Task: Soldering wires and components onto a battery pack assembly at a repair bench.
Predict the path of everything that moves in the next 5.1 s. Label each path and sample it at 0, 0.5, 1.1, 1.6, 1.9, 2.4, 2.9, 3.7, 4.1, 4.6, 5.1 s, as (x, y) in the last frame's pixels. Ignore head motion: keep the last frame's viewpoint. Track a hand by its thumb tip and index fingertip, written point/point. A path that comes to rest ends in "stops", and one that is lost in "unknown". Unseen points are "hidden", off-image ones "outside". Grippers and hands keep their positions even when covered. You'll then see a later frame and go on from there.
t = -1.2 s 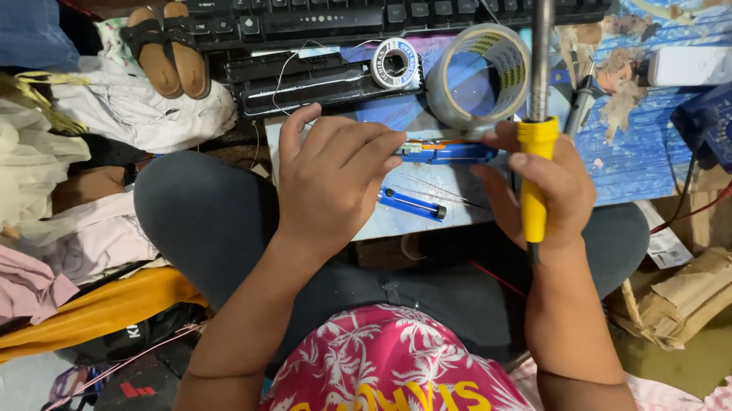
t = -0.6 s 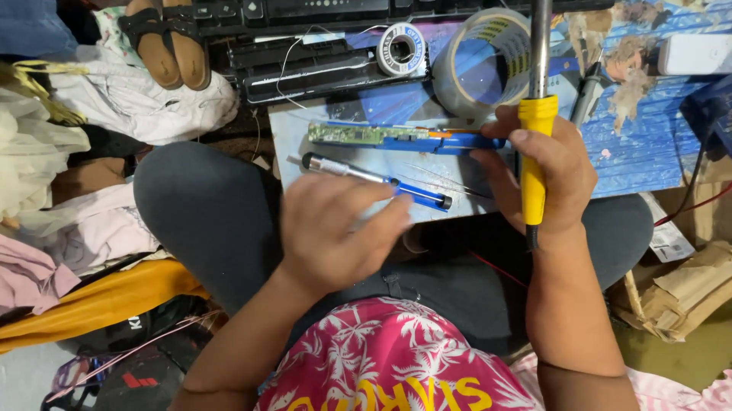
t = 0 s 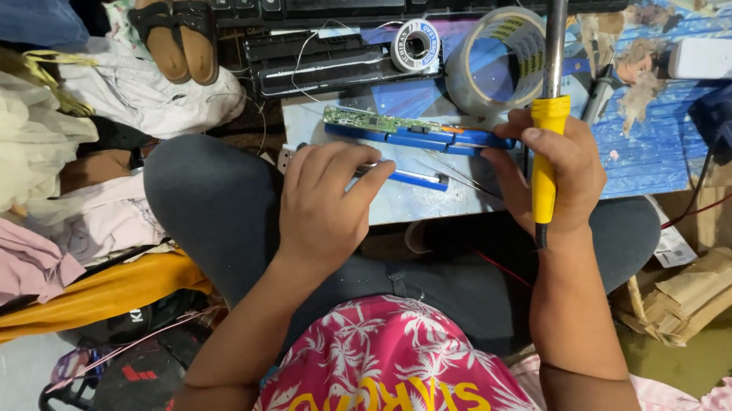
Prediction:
yellow-handled soldering iron: (550, 114) (550, 117) (548, 121) (542, 123) (543, 125) (542, 127) (541, 129) (543, 129) (552, 139) outside outside
pink tweezers: (471, 183) (463, 218) (455, 258) (344, 239) (345, 218) (349, 210) (351, 208) (344, 212) (341, 217) (340, 221) (338, 236)
left hand: (359, 167)/(389, 164) (479, 213)/(493, 193) (457, 258)/(464, 264) (367, 238)/(370, 227) (365, 222)/(369, 210) (365, 213)/(370, 202) (365, 207)/(374, 202) (365, 211)/(367, 200) (364, 209)/(365, 203) (364, 209)/(371, 203) (347, 231)/(345, 223)
right hand: (489, 148)/(529, 141) (491, 149)/(529, 142) (492, 151)/(529, 146) (489, 149)/(528, 146) (489, 150)/(527, 146) (489, 154)/(526, 148) (488, 154)/(523, 149) (490, 153)/(521, 148) (489, 167)/(527, 143) (728, 29)/outside outside

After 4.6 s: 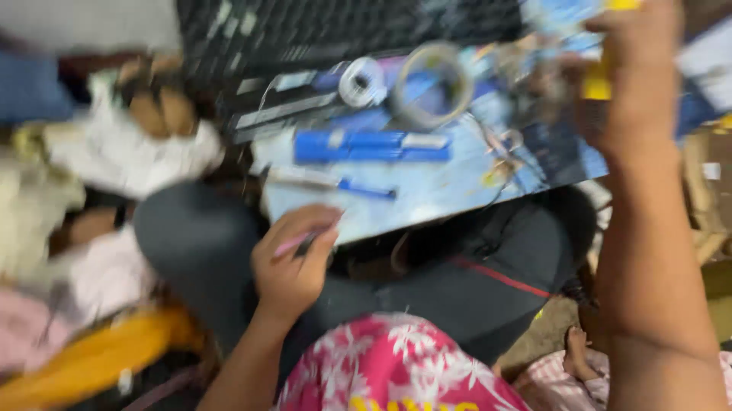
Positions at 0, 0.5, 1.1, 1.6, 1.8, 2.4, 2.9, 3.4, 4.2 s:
yellow-handled soldering iron: (618, 11) outside outside outside stops
pink tweezers: (307, 236) (313, 263) (321, 225) (281, 241) (282, 224) (287, 227) (289, 232) (315, 234) (313, 233)
left hand: (329, 227)/(334, 221) (324, 259)/(322, 251) (334, 225)/(334, 218) (306, 225)/(310, 224) (303, 217)/(300, 217) (307, 223)/(299, 219) (310, 227)/(304, 222) (329, 235)/(322, 228) (326, 231)/(320, 226)
right hand: (570, 53)/(583, 30) (513, 20)/outside outside (546, 29)/outside (429, 190)/(416, 179) (366, 232)/(355, 219) (374, 219)/(370, 219) (392, 209)/(385, 205) (392, 212)/(380, 207)

